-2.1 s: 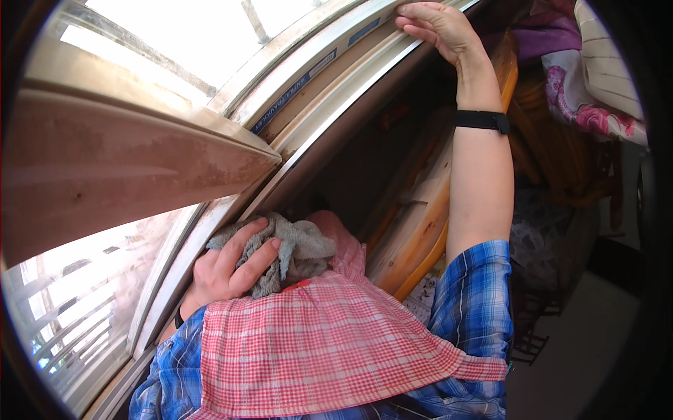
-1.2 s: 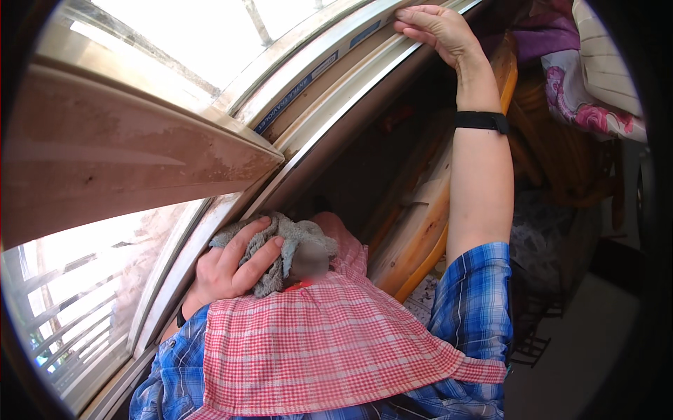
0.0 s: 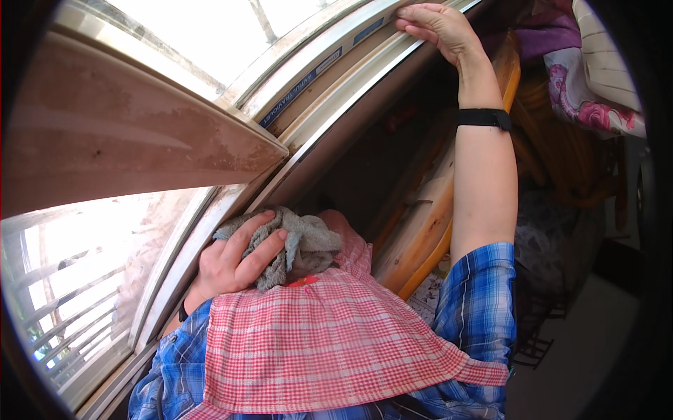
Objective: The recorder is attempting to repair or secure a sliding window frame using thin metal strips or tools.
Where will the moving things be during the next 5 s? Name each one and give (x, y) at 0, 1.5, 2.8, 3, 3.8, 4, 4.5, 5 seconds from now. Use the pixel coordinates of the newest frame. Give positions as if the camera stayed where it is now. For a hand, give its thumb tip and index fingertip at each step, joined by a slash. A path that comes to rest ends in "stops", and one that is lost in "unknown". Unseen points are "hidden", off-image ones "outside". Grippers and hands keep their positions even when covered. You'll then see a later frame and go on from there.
grey cleaning rag: (291, 245) (296, 257) stops
left hand: (267, 249)/(283, 230) (270, 260)/(280, 241) (269, 263)/(280, 241) (271, 266)/(280, 242) stops
right hand: (401, 10)/(396, 9) (406, 63)/(402, 65) (407, 57)/(406, 58) (407, 55)/(406, 56) (405, 54)/(402, 60) (413, 63)/(411, 70) (403, 54)/(402, 60) (401, 53)/(404, 68)

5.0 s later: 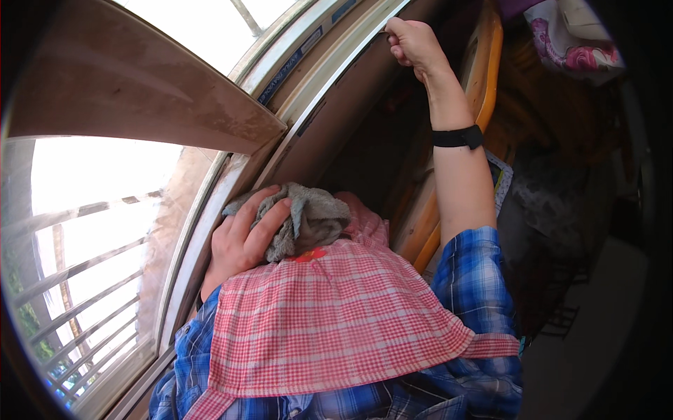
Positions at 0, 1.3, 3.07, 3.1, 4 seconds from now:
long blue-and-white protective film strip: (383, 33) (386, 28) (390, 26) (390, 26) (393, 44)
right hand: (383, 25)/(388, 37) (392, 18)/(389, 27) (403, 11)/(402, 23) (403, 12)/(403, 24) (407, 49)/(411, 63)

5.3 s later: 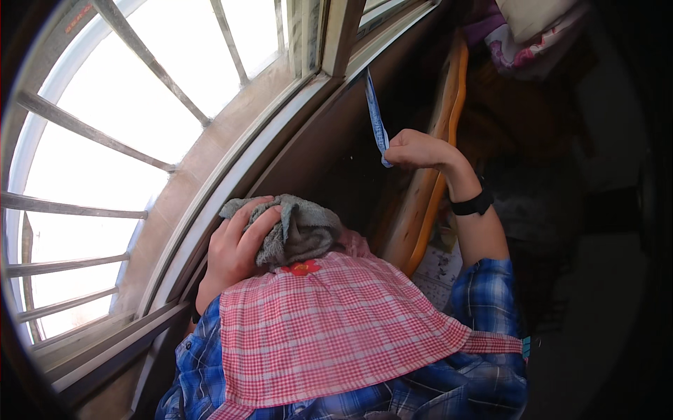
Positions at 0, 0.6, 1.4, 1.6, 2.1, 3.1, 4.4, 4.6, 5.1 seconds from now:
grey cleaning rag: (296, 228) (269, 261) (283, 272) (288, 271) (272, 252) (265, 256) (308, 158) stops
long blue-and-white protective film strip: (376, 119) (364, 167) (411, 295) (466, 307) (378, 351) hidden hidden hidden hidden
left hand: (282, 238)/(280, 209) (263, 272)/(255, 243) (266, 279)/(273, 254) (273, 272)/(277, 248) (258, 255)/(262, 224) (248, 266)/(252, 235) (286, 174)/(294, 140) stops
right hand: (389, 159)/(404, 165) (390, 240)/(407, 248) (445, 311)/(445, 321) (465, 321)/(462, 326) (377, 355)/(372, 357) (426, 282)/(422, 282) (379, 32)/(377, 34) (381, 32)/(379, 34) (378, 33)/(376, 40)

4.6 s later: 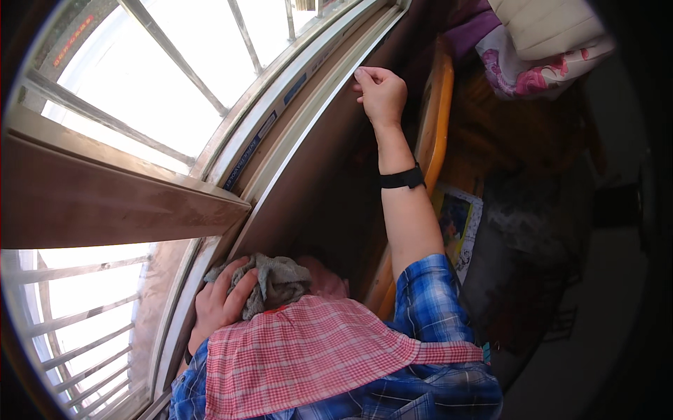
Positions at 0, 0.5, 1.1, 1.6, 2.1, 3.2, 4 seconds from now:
short protective film scrap: hidden hidden hidden hidden hidden (359, 83) (385, 105)
right hand: (360, 70)/(358, 72) (355, 73)/(355, 81) (357, 77)/(358, 79) (362, 76)/(361, 79) (360, 76)/(362, 80) (369, 82)/(369, 89) (389, 103)/(392, 115)

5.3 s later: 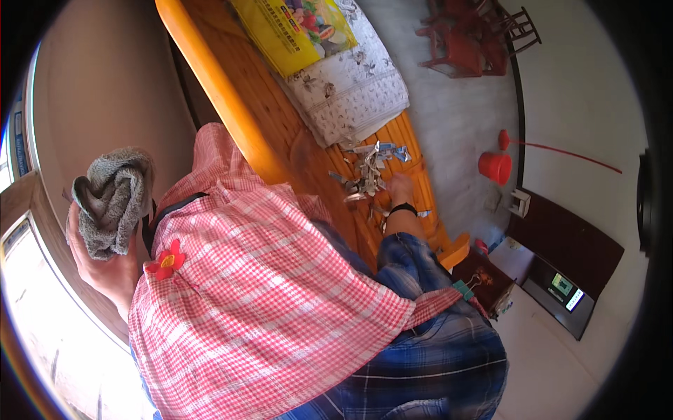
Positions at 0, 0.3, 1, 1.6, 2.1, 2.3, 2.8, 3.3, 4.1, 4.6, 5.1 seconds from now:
grey cleaning rag: (113, 199) (129, 203) (104, 213) (101, 198) (103, 192) (104, 190) (100, 186) stops
left hand: (117, 218)/(71, 201) (134, 224)/(90, 202) (121, 229)/(70, 226) (123, 234)/(69, 208) (115, 228)/(80, 206) (113, 227)/(82, 204) stops
right hand: (391, 177)/(388, 177) (393, 144)/(390, 143) unknown

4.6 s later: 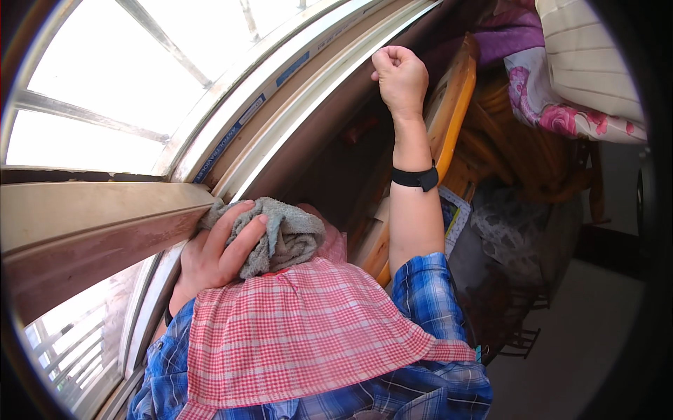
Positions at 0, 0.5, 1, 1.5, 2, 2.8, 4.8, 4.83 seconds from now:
grey cleaning rag: (282, 234) (281, 234) (281, 235) (282, 233) (282, 233) (282, 235) (262, 228) (259, 229)
thin protective film scrap: hidden hidden hidden (377, 56) (387, 50) (378, 52) (450, 265) (439, 275)
left hand: (248, 242)/(264, 217) (247, 243)/(265, 219) (247, 245)/(264, 219) (250, 245)/(264, 217) (248, 247)/(265, 219) (247, 243)/(263, 220) (243, 233)/(244, 201) (242, 233)/(239, 197)
right hand: (377, 54)/(376, 57) (380, 57)/(381, 63) (378, 53)/(379, 56) (381, 55)/(380, 67) (390, 56)/(393, 64) (375, 54)/(375, 60) (450, 267)/(451, 267) (441, 277)/(442, 276)

